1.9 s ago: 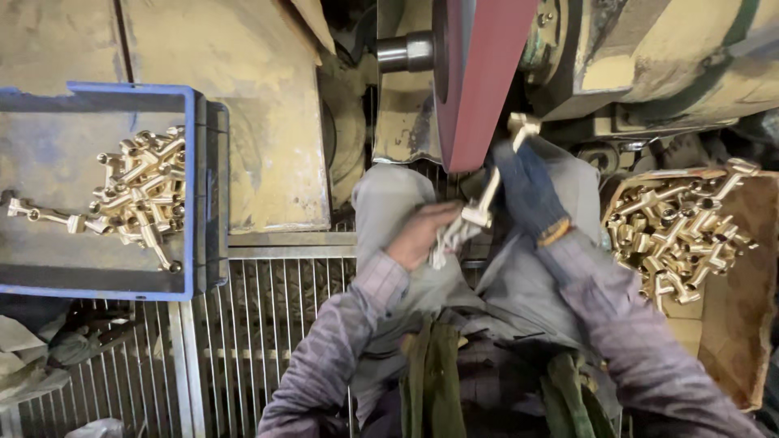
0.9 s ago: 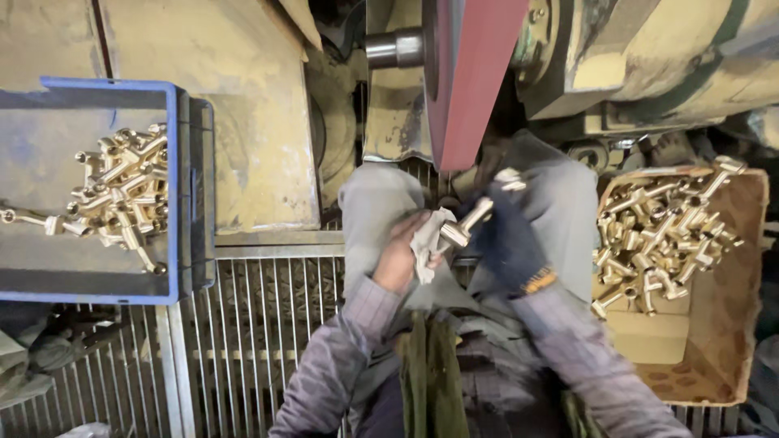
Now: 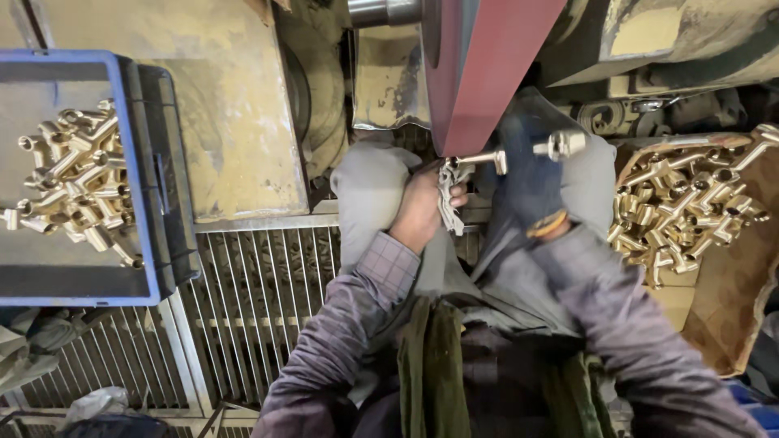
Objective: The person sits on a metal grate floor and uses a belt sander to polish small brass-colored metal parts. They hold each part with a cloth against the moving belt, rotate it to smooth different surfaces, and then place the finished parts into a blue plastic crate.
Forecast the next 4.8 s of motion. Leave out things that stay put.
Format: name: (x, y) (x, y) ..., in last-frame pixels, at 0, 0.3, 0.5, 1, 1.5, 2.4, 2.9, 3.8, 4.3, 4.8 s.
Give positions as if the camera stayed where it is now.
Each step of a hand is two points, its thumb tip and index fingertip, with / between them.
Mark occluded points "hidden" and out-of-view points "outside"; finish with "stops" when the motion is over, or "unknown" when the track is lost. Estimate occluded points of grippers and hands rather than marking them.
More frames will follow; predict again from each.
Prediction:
brass pipe fitting: (509, 155) (507, 133) (491, 200) (538, 173) (502, 111) (521, 196) (475, 155) (518, 276) (506, 162) (504, 160)
white cloth rag: (449, 197) (452, 193) (444, 192) (454, 226) (460, 192) (456, 256) (452, 196) (445, 254) (451, 193) (450, 187)
left hand: (448, 169)/(463, 163) (449, 161)/(463, 161) (448, 155)/(464, 159) (452, 201)/(469, 192) (455, 155)/(472, 154) (469, 233)/(481, 229) (448, 157)/(465, 160) (456, 219)/(476, 218) (449, 158)/(466, 158) (448, 153)/(463, 154)
right hand: (501, 149)/(501, 123) (496, 131)/(498, 104) (484, 204)/(484, 183) (536, 151)/(526, 161) (498, 81)/(485, 90) (532, 158)/(518, 179) (490, 70)/(481, 90) (516, 283)/(510, 245) (506, 157)/(505, 134) (525, 140)/(515, 143)

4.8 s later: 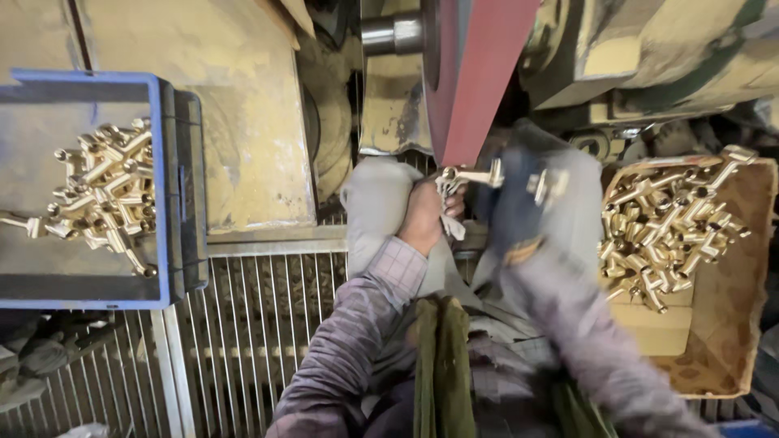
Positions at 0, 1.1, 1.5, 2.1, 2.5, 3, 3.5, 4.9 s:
brass pipe fitting: (499, 178) (499, 129) (515, 206) (427, 268) (341, 253) (200, 224) (62, 125) (62, 125)
white cloth rag: (449, 204) (458, 210) (445, 242) (405, 302) (348, 297) (240, 255) (133, 184) (433, 241)
left hand: (447, 174)/(461, 174) (456, 180)/(471, 176) (432, 218)/(448, 209) (445, 325)/(418, 289) (359, 287)/(361, 280) (199, 222)/(212, 223) (41, 160)/(90, 157) (435, 208)/(446, 224)
right hand: (518, 159)/(509, 163) (494, 93)/(483, 102) (528, 191)/(509, 189) (426, 258)/(419, 259) (416, 258)/(403, 248) (462, 226)/(452, 213) (456, 225)/(446, 215) (625, 279)/(628, 276)

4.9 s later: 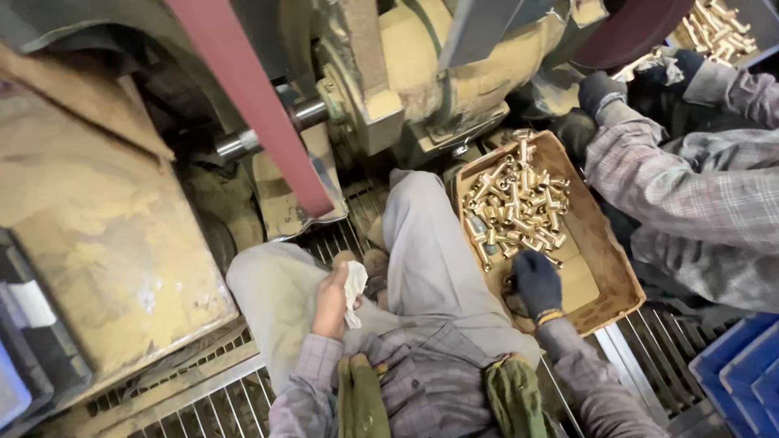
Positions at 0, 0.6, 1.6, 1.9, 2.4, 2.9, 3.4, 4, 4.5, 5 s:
brass pipe fitting: hidden hidden (549, 207) (418, 259) (367, 273) (357, 248) (344, 238) (348, 247) (354, 252) (353, 262)
white cloth rag: (354, 290) (358, 295) (354, 278) (343, 285) (340, 271) (338, 244) (349, 272) (325, 248) (339, 261) (332, 255)
left hand: (343, 261)/(360, 271) (331, 257)/(371, 278) (355, 257)/(364, 244) (331, 271)/(345, 269) (349, 269)/(349, 252) (344, 234)/(346, 228) (338, 237)/(346, 234) (332, 239)/(334, 232) (339, 239)/(346, 240) (335, 240)/(340, 234)
right hand: (516, 254)/(520, 251) (472, 246)/(483, 242) (524, 207)/(528, 185) (400, 272)/(398, 255) (361, 294)/(349, 263) (352, 268)/(352, 247) (334, 261)/(325, 251) (348, 260)/(343, 245) (348, 266)/(359, 273) (343, 280)/(347, 277)

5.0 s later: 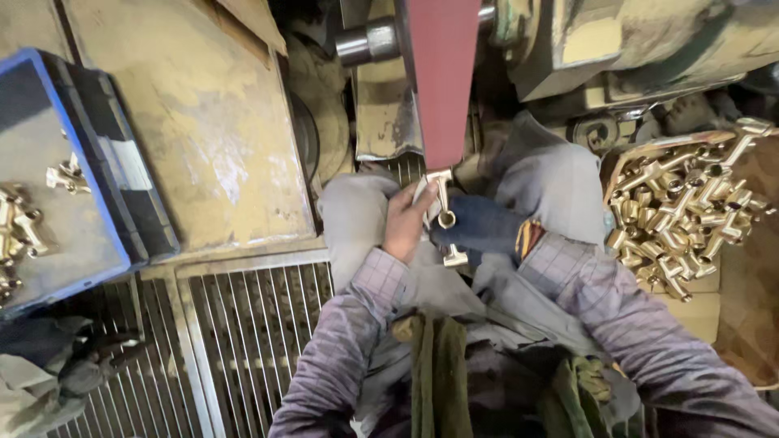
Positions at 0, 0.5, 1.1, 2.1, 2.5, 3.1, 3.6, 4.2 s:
brass pipe fitting: (447, 218) (451, 213) (452, 206) (454, 215) (445, 191) (452, 218) (445, 192) (471, 236)
white cloth rag: (425, 201) (428, 199) (430, 196) (434, 196) (433, 220) (425, 199) (433, 215) (405, 223)
left hand: (434, 186)/(440, 179) (439, 182)/(442, 185) (443, 190)/(446, 186) (446, 184)/(447, 189) (434, 175)/(439, 174) (438, 190)/(442, 189) (429, 175)/(439, 173) (419, 223)/(426, 208)
right hand: (432, 238)/(435, 232) (437, 233)/(438, 229) (443, 220)/(443, 196) (436, 235)/(438, 231) (432, 190)/(431, 204) (435, 238)/(436, 226) (432, 189)/(437, 203) (469, 248)/(451, 228)

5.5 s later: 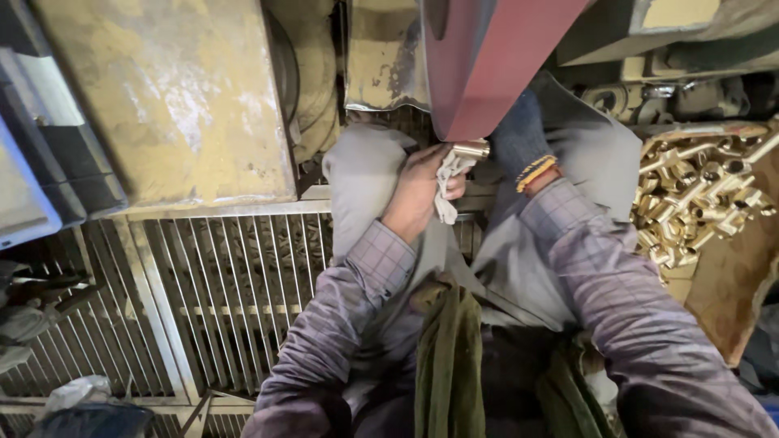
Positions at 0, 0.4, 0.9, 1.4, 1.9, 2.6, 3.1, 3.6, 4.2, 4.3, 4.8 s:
brass pipe fitting: (475, 146) (466, 161) (529, 246) (501, 160) (513, 137) (540, 139) (511, 90) (544, 259) (506, 104) (490, 121) (473, 139)
white cloth rag: (449, 183) (434, 182) (438, 226) (445, 179) (448, 175) (450, 200) (454, 172) (446, 281) (443, 186) (446, 180) (442, 174)
left hand: (447, 145)/(467, 150) (437, 154)/(452, 165) (447, 202)/(462, 206) (446, 146)/(462, 148) (450, 139)/(465, 142) (482, 199)/(481, 185) (476, 150)/(478, 152) (460, 254)/(473, 267) (448, 150)/(467, 157) (447, 143)/(466, 151) (445, 138)/(459, 147)
right hand: (466, 75)/(463, 90) (449, 179)/(445, 160) (515, 251)/(514, 218) (508, 157)/(514, 136) (497, 126)/(502, 106) (524, 127)/(529, 127) (496, 81)/(491, 80) (573, 244)/(551, 239) (498, 96)/(499, 77) (485, 82)/(486, 66) (472, 109)/(451, 126)

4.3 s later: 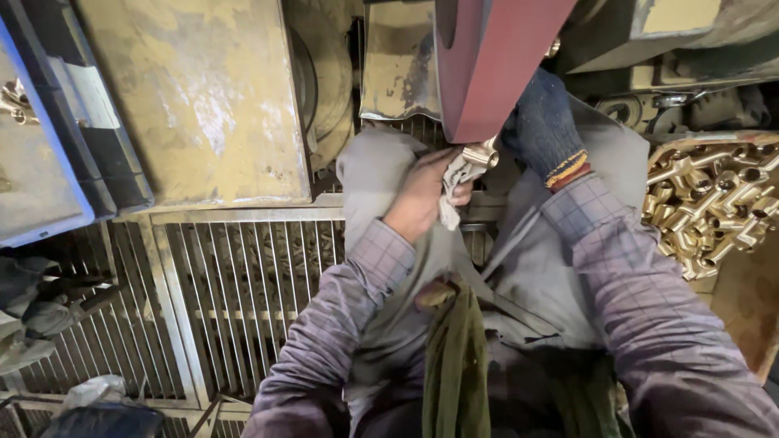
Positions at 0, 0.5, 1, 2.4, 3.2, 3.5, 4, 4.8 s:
brass pipe fitting: (499, 128) (483, 146) (529, 238) (533, 243) (520, 101) (519, 105) (549, 238) (469, 181)
white cloth rag: (455, 185) (452, 180) (450, 230) (455, 224) (458, 180) (462, 180) (450, 252) (447, 159)
left hand: (457, 149)/(475, 156) (455, 144)/(468, 154) (452, 216)/(468, 203) (456, 200)/(474, 201) (477, 159)/(481, 153) (485, 160)/(487, 155) (465, 263)/(460, 227) (468, 162)/(473, 152)
right hand: (494, 90)/(495, 75) (482, 117)/(462, 133) (539, 242)/(537, 211) (537, 258)/(530, 222) (511, 73)/(500, 89) (508, 76)/(508, 92) (532, 248)/(517, 227) (452, 200)/(461, 182)

